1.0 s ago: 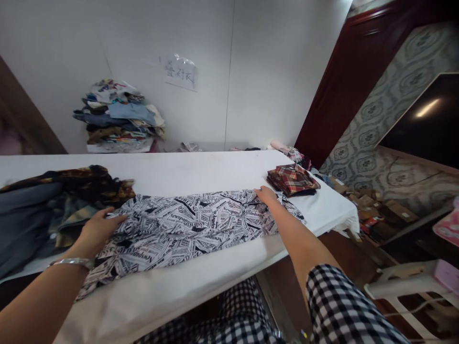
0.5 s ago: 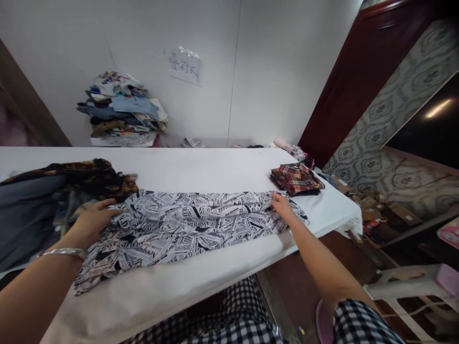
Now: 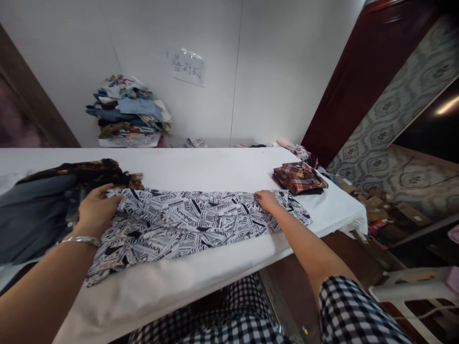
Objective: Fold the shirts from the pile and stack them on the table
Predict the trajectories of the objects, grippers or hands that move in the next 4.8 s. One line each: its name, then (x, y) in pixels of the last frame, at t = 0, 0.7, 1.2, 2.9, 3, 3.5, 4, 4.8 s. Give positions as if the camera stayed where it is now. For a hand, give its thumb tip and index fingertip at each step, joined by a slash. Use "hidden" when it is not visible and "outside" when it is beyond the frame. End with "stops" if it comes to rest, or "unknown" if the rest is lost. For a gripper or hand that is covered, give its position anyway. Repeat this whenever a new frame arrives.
black-and-white newspaper-print shirt: (199, 223) (210, 219) (215, 222) (199, 221) (199, 222) (194, 223) (205, 225) (208, 222)
left hand: (127, 195)/(118, 187) (198, 231)/(201, 232) (171, 230)/(173, 235) (152, 210)/(153, 213) (151, 210)/(152, 214) (142, 233)/(146, 230) (134, 210)/(147, 217) (139, 212)/(139, 202)
right hand: (257, 198)/(254, 195) (244, 216)/(240, 218) (249, 225)/(243, 226) (214, 175)/(208, 173) (216, 175)/(209, 174) (204, 172)/(200, 169) (172, 227)/(165, 215) (230, 227)/(227, 219)

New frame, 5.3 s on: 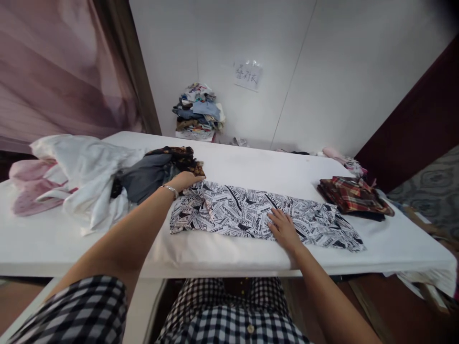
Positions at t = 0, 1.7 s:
black-and-white newspaper-print shirt: (255, 213) (270, 216)

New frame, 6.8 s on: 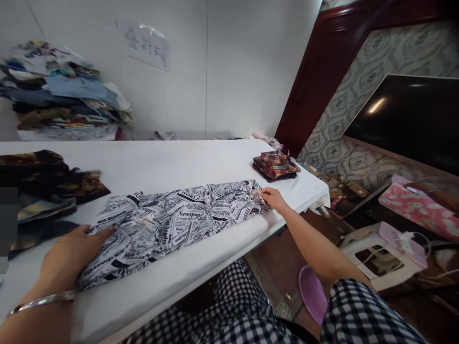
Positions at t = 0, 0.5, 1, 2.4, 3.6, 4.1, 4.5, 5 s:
black-and-white newspaper-print shirt: (183, 222) (181, 220) (198, 218) (216, 210) (218, 209) (217, 208) (219, 208) (182, 223)
right hand: (259, 196)/(258, 198) (234, 197)/(229, 189) (203, 212)/(203, 198) (191, 213)/(197, 191) (207, 201)/(209, 183) (206, 192)/(204, 179) (208, 204)/(208, 189) (177, 228)/(169, 210)

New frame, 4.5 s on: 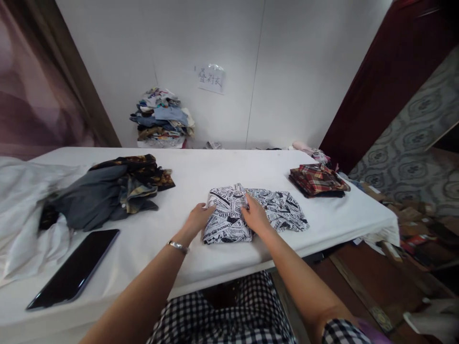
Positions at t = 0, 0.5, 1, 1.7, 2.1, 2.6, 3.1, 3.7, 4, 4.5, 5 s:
black-and-white newspaper-print shirt: (250, 212) (218, 218) (215, 218) (217, 218) (217, 218) (216, 218) (219, 217) (225, 217) (224, 217) (224, 218) (221, 217)
left hand: (214, 206)/(206, 205) (182, 214)/(178, 212) (177, 220)/(174, 218) (180, 219)/(174, 218) (178, 220)/(171, 221) (176, 216)/(166, 218) (167, 210)/(171, 219) (189, 218)/(180, 214) (186, 215)/(176, 210) (220, 196)/(216, 183) (226, 193)/(222, 193)
right hand: (241, 207)/(242, 192) (214, 221)/(210, 205) (193, 235)/(194, 215) (200, 227)/(201, 211) (209, 224)/(210, 208) (208, 221)/(212, 205) (215, 206)/(214, 191) (231, 211)/(229, 198) (238, 223)/(237, 213) (239, 229)/(235, 232) (229, 221)/(233, 224)

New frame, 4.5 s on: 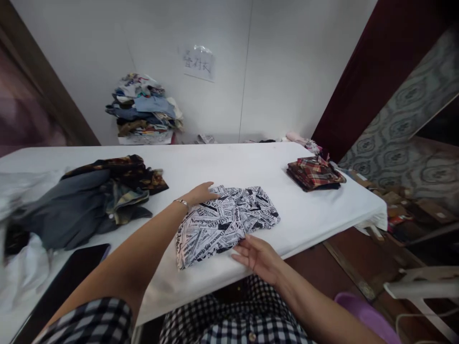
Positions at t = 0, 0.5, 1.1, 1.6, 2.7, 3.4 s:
black-and-white newspaper-print shirt: (226, 221) (222, 220) (225, 189) (222, 226) (218, 228) (218, 229)
left hand: (219, 196)/(213, 183) (225, 194)/(221, 193) (198, 210)/(198, 202) unknown
right hand: (245, 233)/(240, 236) (233, 225)/(236, 227) (251, 208)/(245, 203) (260, 235)/(254, 217) (241, 234)/(237, 220) (249, 253)/(237, 241)

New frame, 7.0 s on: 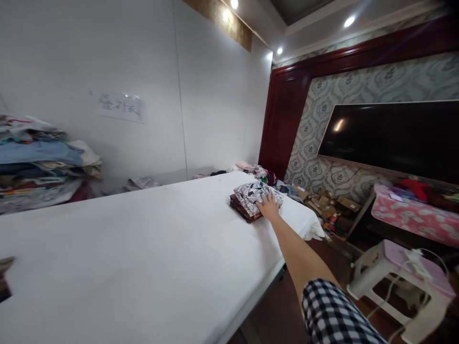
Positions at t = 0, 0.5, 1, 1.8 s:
right hand: (258, 202)/(262, 194) (247, 215)/(248, 202) (176, 295)/(171, 273) (180, 286)/(180, 277)

